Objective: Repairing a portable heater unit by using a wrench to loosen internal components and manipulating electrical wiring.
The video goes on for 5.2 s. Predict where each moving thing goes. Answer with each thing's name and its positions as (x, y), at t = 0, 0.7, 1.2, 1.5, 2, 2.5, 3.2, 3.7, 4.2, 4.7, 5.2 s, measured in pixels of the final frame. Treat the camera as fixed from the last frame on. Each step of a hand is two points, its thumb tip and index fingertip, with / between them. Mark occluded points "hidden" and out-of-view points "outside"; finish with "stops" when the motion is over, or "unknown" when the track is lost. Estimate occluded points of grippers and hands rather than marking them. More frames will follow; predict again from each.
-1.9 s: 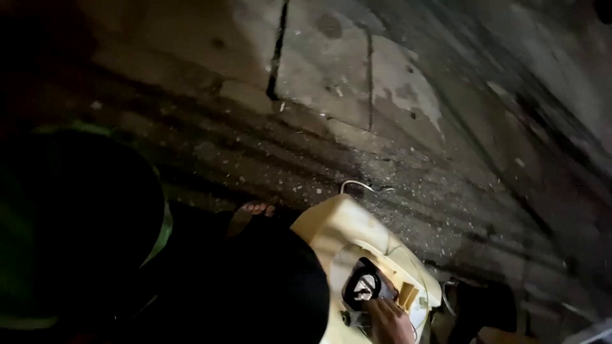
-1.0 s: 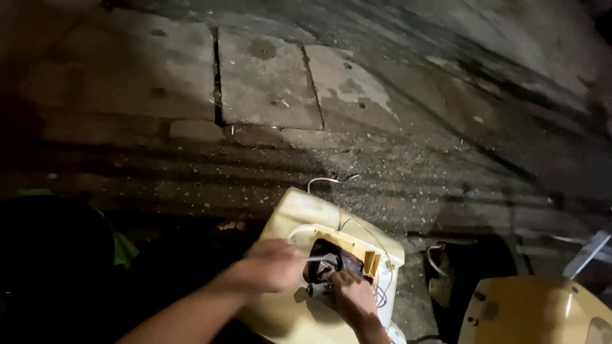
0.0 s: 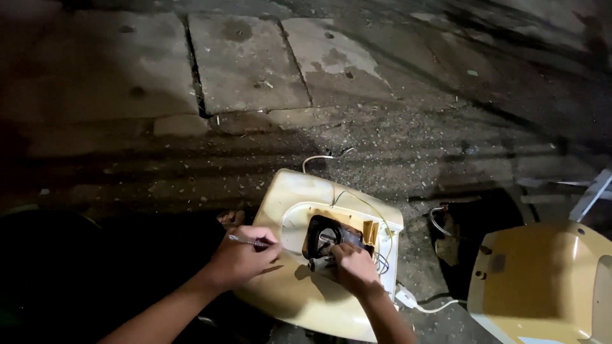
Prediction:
screwdriver shaft: (254, 243) (262, 247) (268, 249) (262, 259) (274, 251) (275, 247) (270, 240) (271, 249) (276, 244) (293, 251) (304, 254)
left hand: (278, 249)/(279, 258) (280, 251)/(282, 262) (284, 249)/(288, 256) (258, 249)/(278, 256) (280, 246)/(288, 249) (277, 239)/(287, 247) (273, 233)/(274, 236) (272, 252)/(275, 245) (279, 249)/(283, 242) (304, 246)/(307, 252) (314, 220)/(321, 226)
right hand: (315, 267)/(331, 253) (315, 270)/(333, 255) (320, 270)/(331, 253) (317, 271)/(328, 252) (329, 262)/(333, 255) (333, 261)/(334, 254) (333, 261)/(332, 252) (331, 259)/(334, 252) (336, 261)/(334, 252) (328, 263)/(333, 254) (328, 263)/(332, 254)

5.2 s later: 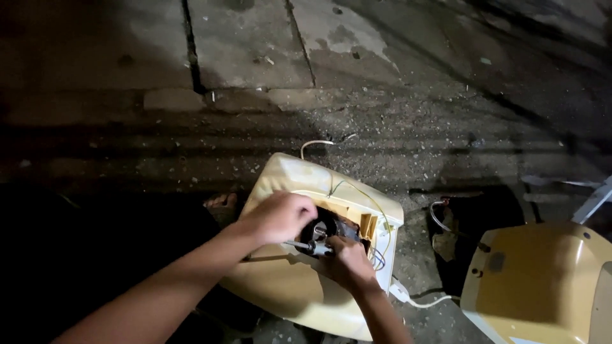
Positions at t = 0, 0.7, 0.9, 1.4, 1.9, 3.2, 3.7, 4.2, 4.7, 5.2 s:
screwdriver shaft: (296, 245) (294, 262) (368, 330) outside hidden hidden hidden hidden hidden hidden
grey screwdriver handle: (322, 249) (336, 270) (398, 343) outside hidden hidden hidden hidden hidden hidden
left hand: (309, 211)/(317, 218) (331, 239)/(320, 242) (320, 231)/(316, 243) (324, 241)/(325, 242) (336, 241)/(332, 249) (339, 242)/(330, 246) (315, 234)/(317, 240) (315, 228)/(314, 236) (319, 232)/(326, 236) (311, 252)/(311, 245)
right hand: (322, 256)/(327, 247) (338, 276)/(343, 261) (389, 337)/(390, 331) outside outside/(390, 340) (370, 318)/(371, 321) (322, 259)/(325, 243) (316, 256)/(324, 245) (320, 257)/(325, 250) (310, 257)/(331, 257)

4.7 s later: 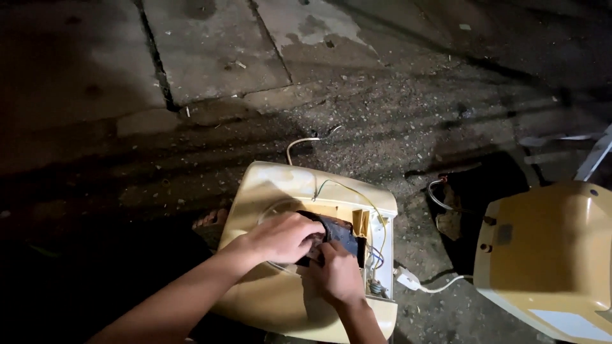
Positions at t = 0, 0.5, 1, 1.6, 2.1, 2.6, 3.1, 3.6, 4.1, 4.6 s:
flat metal bracket: (316, 250) (313, 252) (316, 255) (309, 248) (293, 240) (274, 221) (314, 222) (316, 236) stops
left hand: (306, 237)/(316, 241) (302, 260)/(300, 253) (299, 257)/(297, 260) (297, 252)/(286, 247) (287, 244)/(279, 242) (267, 240)/(262, 244) (302, 230)/(297, 228) (303, 236)/(302, 233) (304, 233)/(301, 239) (303, 231)/(303, 236)
right hand: (315, 262)/(319, 254) (304, 264)/(326, 260) (310, 260)/(328, 266) (312, 261)/(316, 254) (310, 246)/(313, 238) (310, 246)/(316, 251) (319, 253)/(320, 249) (320, 249)/(325, 252) (317, 248)/(318, 250) (318, 250)/(316, 251)

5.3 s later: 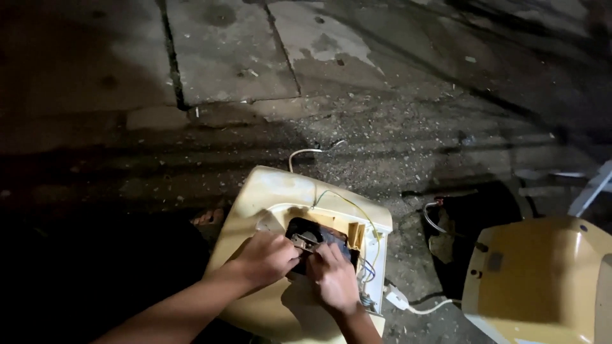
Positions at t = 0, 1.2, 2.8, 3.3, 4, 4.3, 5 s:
left hand: (297, 255)/(285, 264) (285, 265)/(285, 261) (294, 262)/(294, 265) (289, 262)/(290, 266) (300, 257)/(301, 262) (301, 254)/(298, 263) (294, 254)/(290, 267)
right hand: (312, 262)/(314, 264) (328, 263)/(328, 259) (377, 333)/(379, 337) (318, 243)/(320, 241) (302, 247)/(303, 245) (301, 244)/(305, 243) (310, 248)/(314, 238)

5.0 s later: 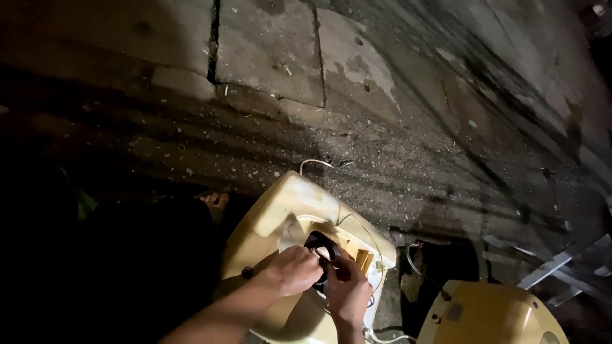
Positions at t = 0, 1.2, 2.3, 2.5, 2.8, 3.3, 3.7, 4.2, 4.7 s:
flat metal bracket: (323, 260) (322, 260) (319, 258) (318, 256) (317, 255) (318, 256) (313, 253) (312, 258) (299, 249)
left hand: (308, 266)/(300, 277) (310, 266)/(303, 273) (309, 264)/(301, 271) (313, 266)/(303, 272) (313, 265)/(308, 268) (311, 267)/(302, 272) (310, 268)/(302, 271) (309, 265)/(301, 275) (318, 275)/(322, 275)
right hand: (330, 267)/(334, 258) (323, 271)/(335, 258) (324, 268)/(331, 267) (321, 269)/(327, 256) (321, 271)/(330, 258) (320, 269)/(327, 266) (317, 271)/(329, 258) outside outside

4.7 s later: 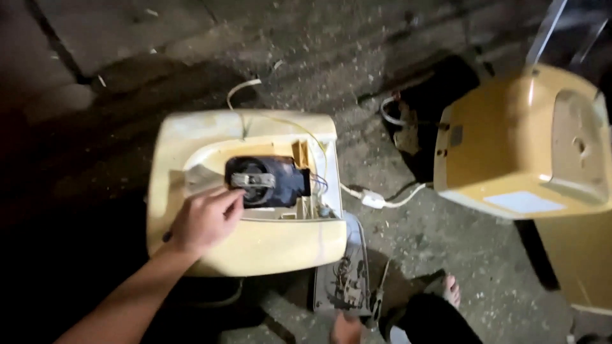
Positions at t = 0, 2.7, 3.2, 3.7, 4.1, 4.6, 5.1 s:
flat metal bracket: (252, 181) hidden (242, 172) stops
left hand: (237, 198)/(244, 196) outside/(168, 339) unknown

